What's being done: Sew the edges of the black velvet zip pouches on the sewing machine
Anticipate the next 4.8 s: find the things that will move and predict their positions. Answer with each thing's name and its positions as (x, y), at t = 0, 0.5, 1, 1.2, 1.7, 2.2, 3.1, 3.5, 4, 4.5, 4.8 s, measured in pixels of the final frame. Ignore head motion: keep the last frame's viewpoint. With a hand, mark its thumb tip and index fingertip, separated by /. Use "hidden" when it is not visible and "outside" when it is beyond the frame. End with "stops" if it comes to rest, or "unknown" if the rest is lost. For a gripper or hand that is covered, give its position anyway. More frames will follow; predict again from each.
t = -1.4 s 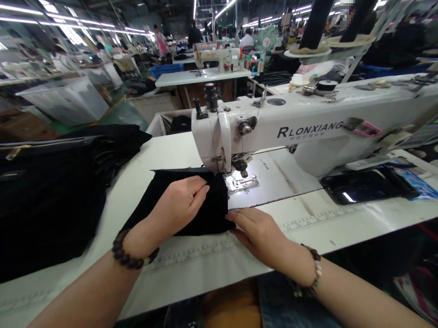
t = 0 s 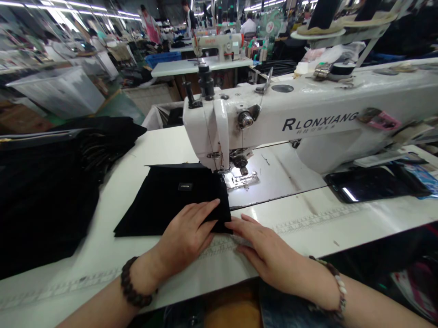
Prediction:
black velvet zip pouch: (181, 200) (180, 200) (180, 201) (180, 200) (180, 200) (179, 201) (180, 172) (178, 165) (177, 165) (169, 172) (177, 248)
left hand: (214, 227)/(217, 221) (218, 232)/(217, 232) (217, 230)/(227, 227) (218, 233)/(227, 230) (221, 236)/(228, 232) (219, 234)/(227, 231) (213, 195)/(220, 193) (210, 182)/(218, 184) (210, 180)/(218, 182) (210, 180)/(216, 182) (211, 199)/(218, 192)
right hand: (244, 247)/(226, 227) (237, 235)/(232, 237) (239, 242)/(234, 241) (238, 244)/(235, 244) (239, 243)/(241, 247) (240, 239)/(231, 232) (236, 203)/(225, 196) (230, 202)/(227, 198) (229, 201)/(227, 199) (229, 201)/(228, 199) (233, 202)/(232, 202)

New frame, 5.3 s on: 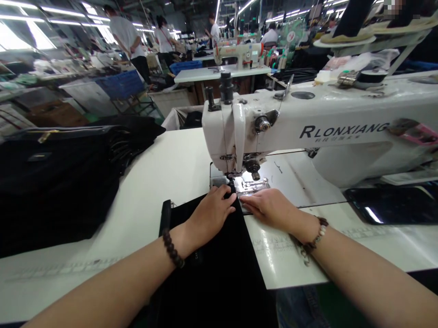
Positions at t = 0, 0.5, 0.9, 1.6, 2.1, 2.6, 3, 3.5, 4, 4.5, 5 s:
black velvet zip pouch: (209, 260) (210, 266) (206, 261) (209, 268) (210, 269) (208, 272) (208, 271) (204, 269) (202, 225) (203, 197) (203, 178)
left hand: (232, 207)/(236, 200) (234, 237)/(236, 211) (199, 327)/(232, 303) outside outside outside outside outside (229, 296)/(243, 301) (230, 240)/(233, 246) (226, 211)/(229, 214)
right hand: (245, 205)/(241, 202) (253, 219)/(253, 221) (276, 325)/outside outside outside outside outside outside (259, 301)/(255, 308) (248, 247)/(249, 255) (241, 214)/(241, 218)

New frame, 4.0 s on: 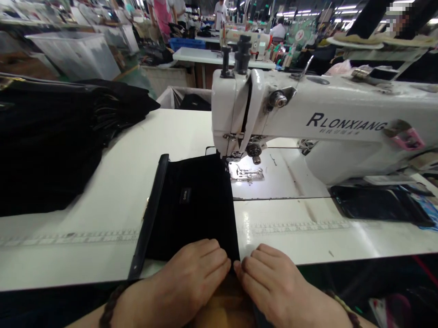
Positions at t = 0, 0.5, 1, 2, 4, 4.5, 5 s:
black velvet zip pouch: (194, 205) (196, 178) (198, 159) (195, 144) (182, 226) (182, 226) (179, 222)
left hand: (216, 271)/(228, 278) (221, 221)/(223, 228) (220, 193)/(222, 198) (218, 168)/(221, 173) (224, 197)/(229, 185) stops
right hand: (245, 277)/(240, 284) (236, 230)/(237, 238) (233, 199)/(232, 203) (234, 189)/(230, 191) unknown

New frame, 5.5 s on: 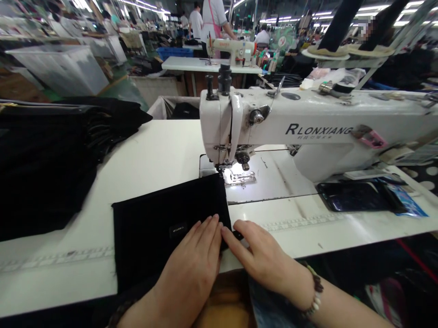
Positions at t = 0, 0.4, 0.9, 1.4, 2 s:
black velvet zip pouch: (174, 233) (174, 231) (175, 222) (178, 193) (179, 173)
left hand: (216, 250)/(222, 228) (212, 245)/(224, 224) (216, 245)/(228, 230) (215, 208)/(224, 202) (212, 180)/(213, 186)
right hand: (236, 243)/(224, 230) (238, 241)/(226, 228) (241, 244)/(229, 239) (231, 209)/(228, 214) (233, 184)/(233, 182)

